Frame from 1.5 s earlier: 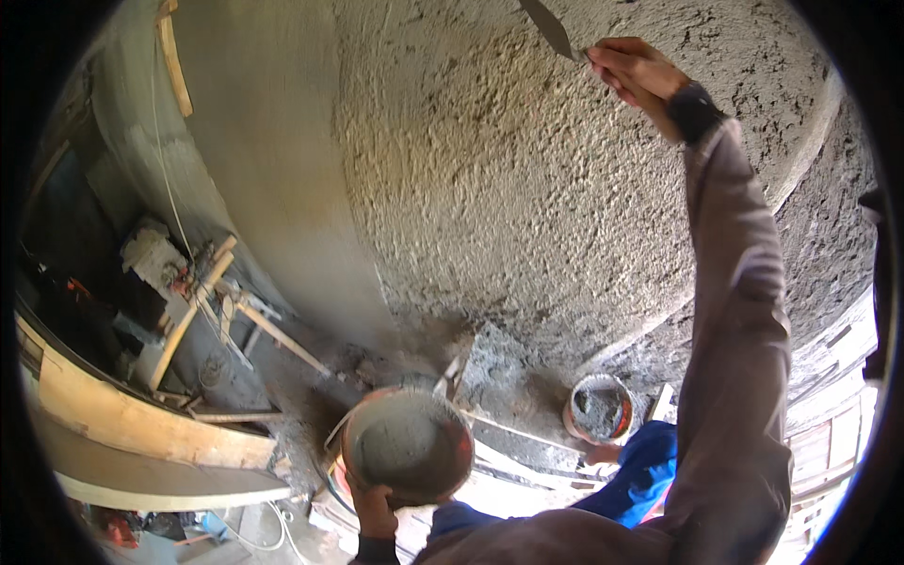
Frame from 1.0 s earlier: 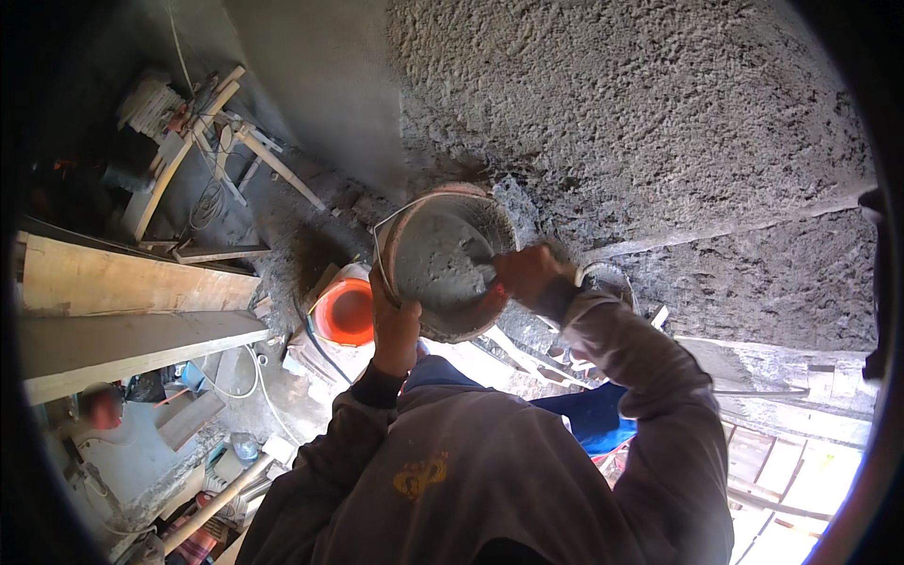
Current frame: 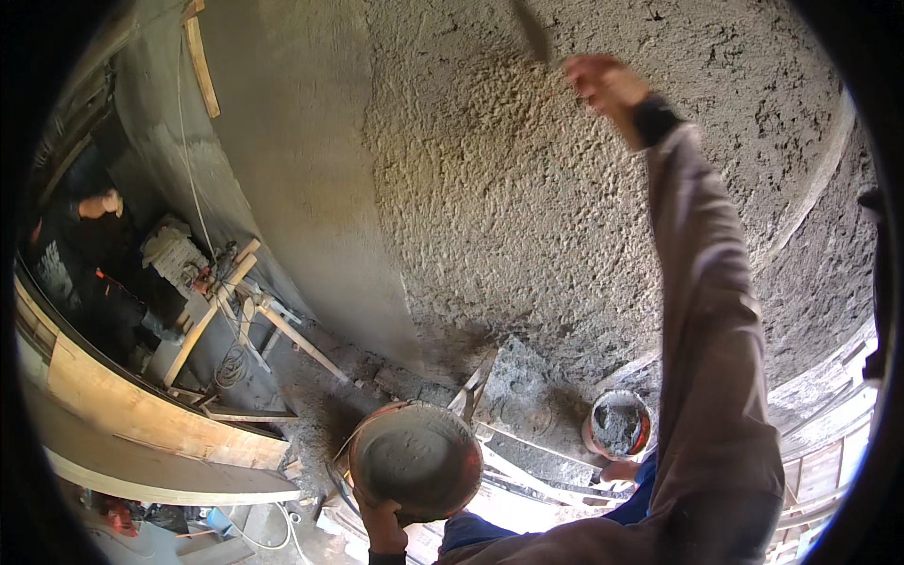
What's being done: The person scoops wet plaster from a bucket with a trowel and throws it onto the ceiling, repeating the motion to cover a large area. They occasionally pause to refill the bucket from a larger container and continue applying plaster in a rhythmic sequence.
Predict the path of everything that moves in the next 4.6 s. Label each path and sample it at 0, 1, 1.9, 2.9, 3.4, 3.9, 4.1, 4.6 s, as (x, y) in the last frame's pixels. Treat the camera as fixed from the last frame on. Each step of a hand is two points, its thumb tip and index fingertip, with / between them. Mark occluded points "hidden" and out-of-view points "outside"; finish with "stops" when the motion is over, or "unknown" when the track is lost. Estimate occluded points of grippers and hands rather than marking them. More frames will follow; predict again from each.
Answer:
plaster-coated bucket with wire handle: (414, 460) (431, 439) (426, 449) (406, 433) (407, 445) (425, 433) (430, 427) (412, 444)
pointed metal trowel: (534, 34) (455, 439) (477, 331) (397, 365) (492, 12) (447, 429) (435, 438) (446, 349)
left hand: (398, 513)/(394, 492) (410, 484)/(388, 447) (403, 492)/(374, 457) (388, 479)/(371, 446) (389, 496)/(365, 466) (404, 471)/(376, 437) (403, 468)/(379, 433) (393, 488)/(365, 454)
right hand: (562, 52)/(544, 56) (483, 445)/(488, 431) (539, 323)/(545, 318) (463, 355)/(471, 345) (529, 30)/(534, 39) (477, 445)/(481, 435) (481, 446)/(485, 440) (486, 350)/(495, 355)

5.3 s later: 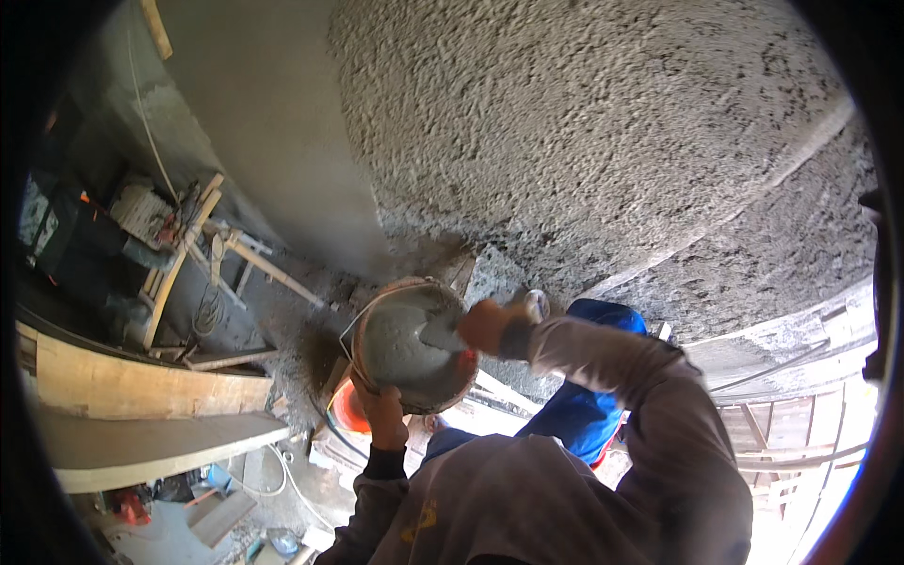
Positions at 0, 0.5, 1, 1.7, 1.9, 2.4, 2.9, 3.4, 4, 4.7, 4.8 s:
plaster-coated bucket with wire handle: (415, 346) (424, 343) (419, 351) (448, 340) (444, 337) (424, 349) (438, 353) (453, 336) (443, 346) (474, 336) (480, 334)
pointed metal trowel: (441, 333) (436, 336) (583, 49) (471, 345) (456, 348) (469, 246) (637, 22) (460, 350) (522, 256) (540, 286) (520, 313)
left hand: (394, 394)/(367, 361) (396, 389)/(378, 357) (394, 400)/(372, 365) (424, 376)/(398, 335) (411, 380)/(397, 342) (402, 402)/(396, 389) (412, 402)/(404, 376) (425, 377)/(399, 339) (411, 391)/(393, 356) (439, 378)/(422, 333) (445, 372)/(425, 327)
right hand: (475, 336)/(472, 331) (482, 348)/(490, 338) (609, 83)/(600, 81) (498, 355)/(501, 354) (497, 365)/(504, 359) (578, 249)/(577, 239) (689, 53)/(697, 71) (501, 356)/(503, 350) (619, 271)/(618, 261) (596, 289)/(595, 278) (565, 322)/(568, 324)

